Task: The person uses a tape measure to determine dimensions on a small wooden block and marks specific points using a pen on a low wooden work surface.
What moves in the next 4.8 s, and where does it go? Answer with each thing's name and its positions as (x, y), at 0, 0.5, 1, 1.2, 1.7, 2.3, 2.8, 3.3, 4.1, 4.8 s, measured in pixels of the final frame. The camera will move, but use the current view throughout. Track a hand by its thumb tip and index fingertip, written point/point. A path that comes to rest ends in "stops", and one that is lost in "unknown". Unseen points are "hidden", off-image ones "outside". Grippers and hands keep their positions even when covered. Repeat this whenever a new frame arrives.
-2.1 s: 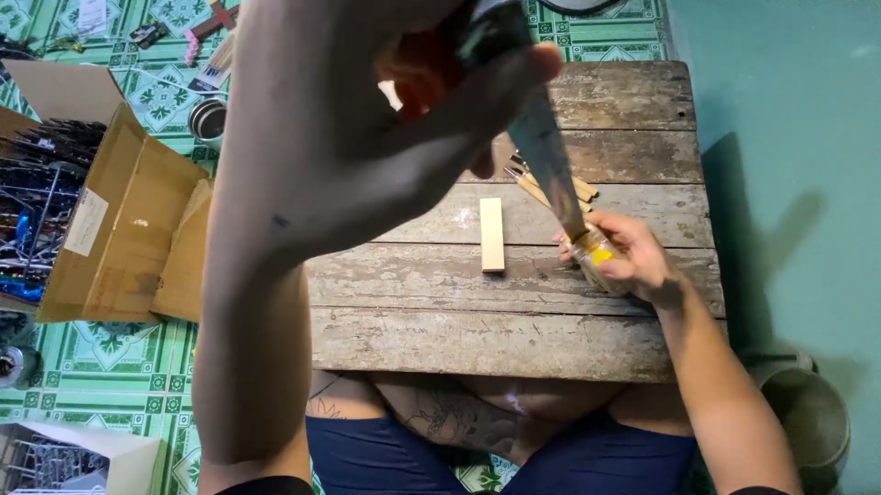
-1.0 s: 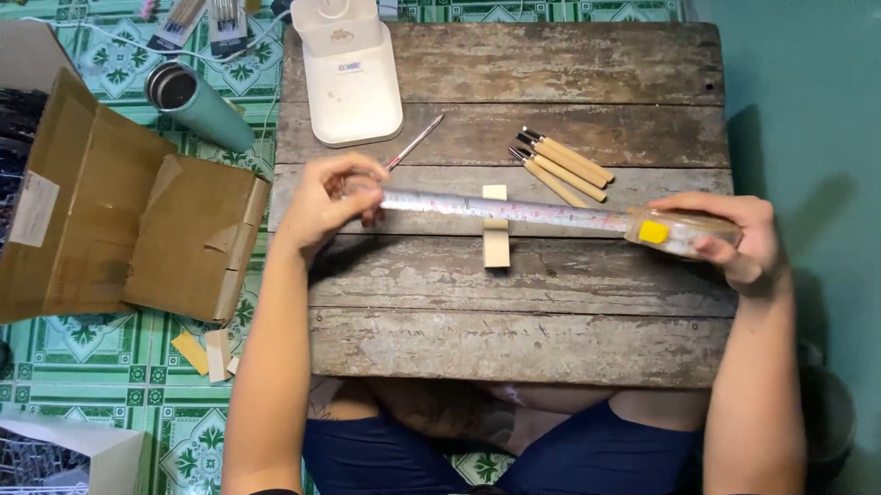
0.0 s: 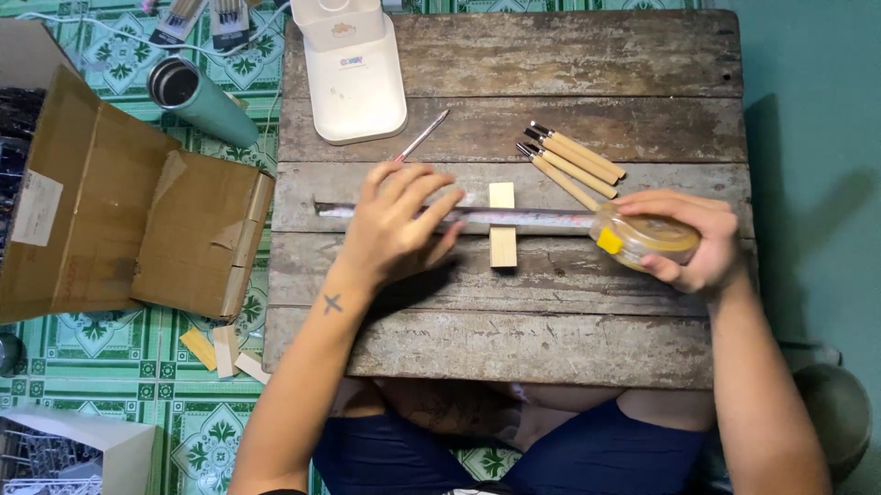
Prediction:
clear and yellow tape measure: (647, 239) (641, 241) (650, 236) (656, 233) (678, 228) (725, 223) (725, 222) (777, 197) (754, 206) (737, 214)
left hand: (463, 213)/(460, 190) (470, 215)/(470, 200) (435, 216)/(432, 193) (412, 211)/(405, 194) (410, 213)/(399, 202) (463, 222)/(457, 209) (453, 216)/(449, 201) (490, 263)/(521, 246) (420, 176)/(421, 145) (422, 224)/(430, 208)
right hand: (641, 263)/(627, 211) (632, 264)/(621, 215) (645, 253)/(631, 210) (653, 248)/(635, 206) (686, 241)/(663, 200) (759, 213)/(721, 202) (716, 269)/(729, 202) (753, 233)/(790, 173) (729, 245)/(758, 186) (733, 266)/(746, 203)

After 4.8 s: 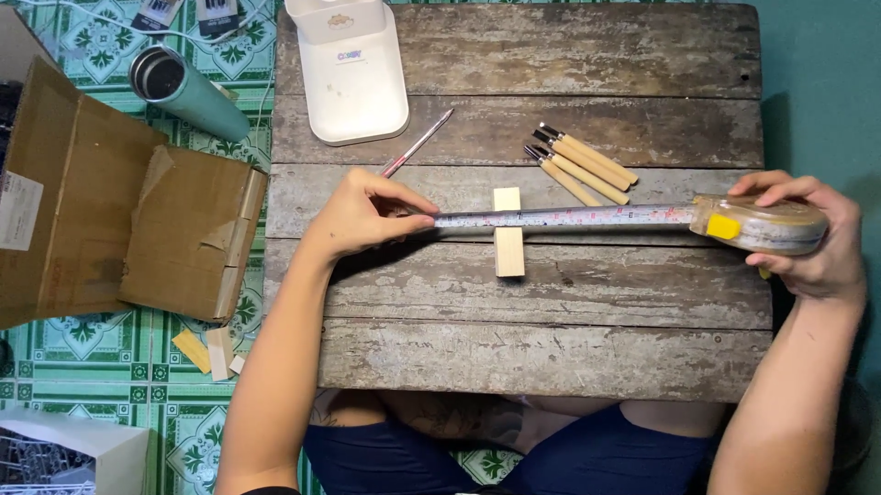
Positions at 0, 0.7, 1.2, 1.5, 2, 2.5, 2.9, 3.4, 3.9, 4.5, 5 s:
clear and yellow tape measure: (761, 226) (755, 221) (754, 217) (753, 217) (752, 216) (752, 215) (752, 213) (752, 213) (747, 215) (736, 229) (717, 247)
right hand: (747, 273)/(764, 207) (742, 264)/(749, 200) (742, 261)/(751, 198) (740, 260)/(751, 197) (739, 259)/(751, 195) (740, 255)/(751, 194) (741, 255)/(752, 193) (738, 254)/(750, 194) (730, 258)/(738, 199) (714, 270)/(723, 215) (687, 299)/(699, 211)

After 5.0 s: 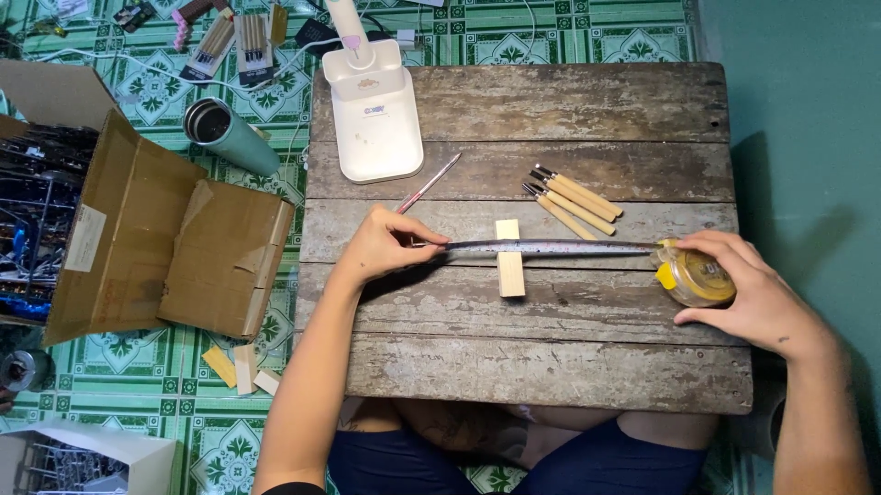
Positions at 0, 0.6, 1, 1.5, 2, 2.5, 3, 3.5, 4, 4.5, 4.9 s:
clear and yellow tape measure: (695, 274) (695, 271) (695, 268) (697, 271) (703, 277) (703, 275) (702, 275) (703, 270) (701, 268) (714, 269) (698, 269)
red and clear pen: (429, 183) (429, 183) (429, 183) (429, 183) (429, 183) (429, 183) (429, 183) (429, 183) (429, 183) (429, 183) (411, 199)
left hand: (436, 254)/(444, 239) (439, 254)/(445, 241) (518, 306)/(525, 282) (514, 304)/(531, 286) (439, 240)/(437, 228) (441, 244)/(441, 236) stops
right hand: (677, 324)/(682, 243) (674, 309)/(683, 244) (675, 308)/(680, 243) (676, 310)/(682, 247) (676, 310)/(683, 247) (675, 308)/(682, 249) (676, 308)/(681, 250) (678, 300)/(682, 243) (674, 303)/(680, 241) (560, 233)/(550, 207) (427, 190)/(423, 195)

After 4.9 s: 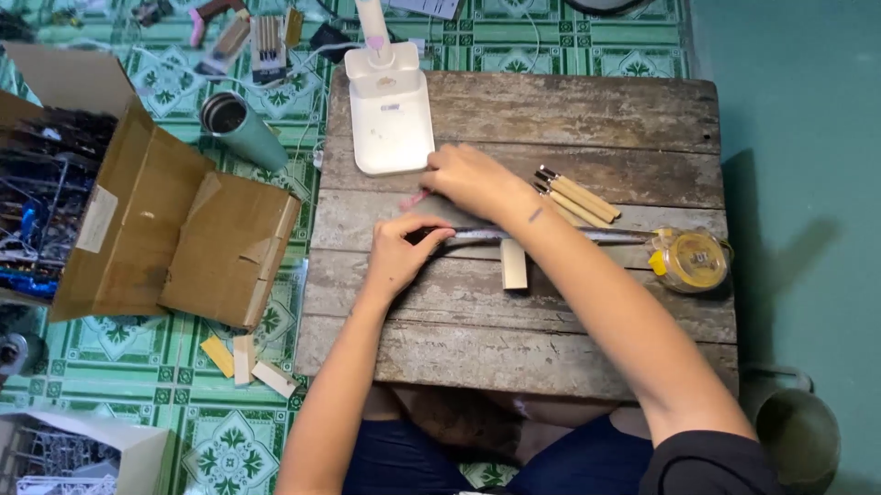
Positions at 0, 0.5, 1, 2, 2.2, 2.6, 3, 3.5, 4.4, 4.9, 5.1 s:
red and clear pen: (421, 193) (554, 260) (524, 309) (528, 308) (540, 303) (635, 282) (579, 290) (542, 311) (548, 312) (545, 313) (537, 313)
right hand: (437, 183)/(433, 188) (537, 280)/(540, 260) (518, 292)/(506, 260) (518, 293)/(508, 257) (517, 299)/(517, 253) (647, 259)/(641, 292) (543, 288)/(551, 272) (520, 293)/(506, 261) (529, 290)/(512, 268) (524, 292)/(513, 265) (517, 287)/(510, 263)

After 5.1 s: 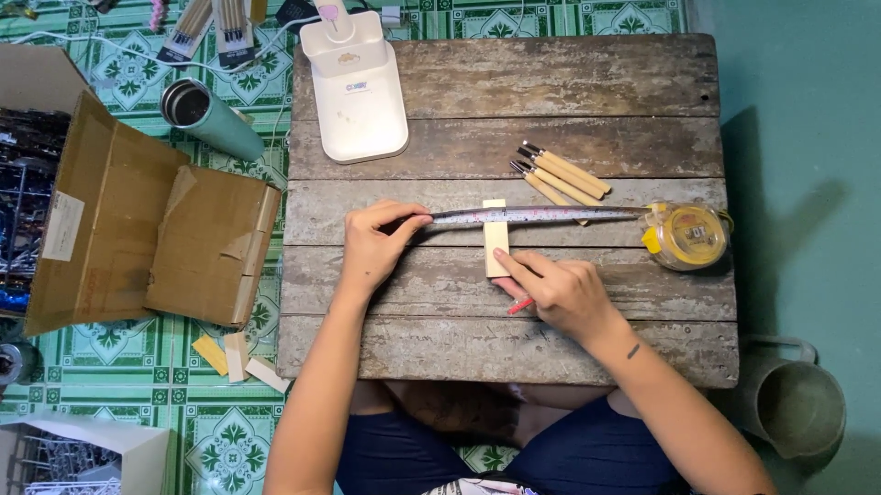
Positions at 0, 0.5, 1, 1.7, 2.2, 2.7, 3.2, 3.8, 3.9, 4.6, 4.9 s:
red and clear pen: (524, 304) (522, 305) (524, 305) (558, 267) (549, 267) (538, 263) (539, 272) (557, 291) (573, 273) (706, 212) (701, 210)
right hand: (504, 275)/(495, 251) (505, 274)/(497, 250) (500, 278)/(495, 248) (544, 261)/(544, 257) (533, 261)/(525, 249) (524, 257)/(515, 245) (524, 267)/(517, 254) (544, 273)/(533, 275) (558, 261)/(543, 256) (639, 235)/(691, 221) (642, 231)/(690, 217)

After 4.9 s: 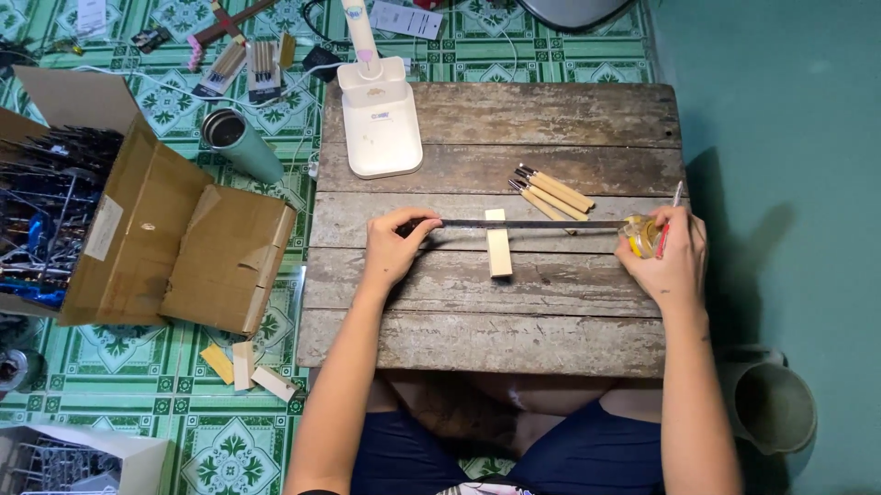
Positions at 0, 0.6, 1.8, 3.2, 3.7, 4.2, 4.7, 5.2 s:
clear and yellow tape measure: (643, 238) (652, 255) (305, 210) (464, 109) stops
small pale wooden block: (498, 243) (498, 243) (498, 243) (492, 251) (489, 215) stops
red and clear pen: (669, 221) (679, 241) (633, 177) (637, 157) (565, 222) (555, 229) stops
left hand: (437, 222)/(438, 219) (511, 242)/(511, 223) (283, 207)/(265, 193) (500, 297)/(500, 203) (485, 248)/(497, 170) stops
right hand: (621, 241)/(660, 227) (610, 266)/(667, 253) (599, 194)/(627, 184) (628, 151)/(617, 137) (525, 229)/(533, 225) (518, 228)/(517, 225) stops

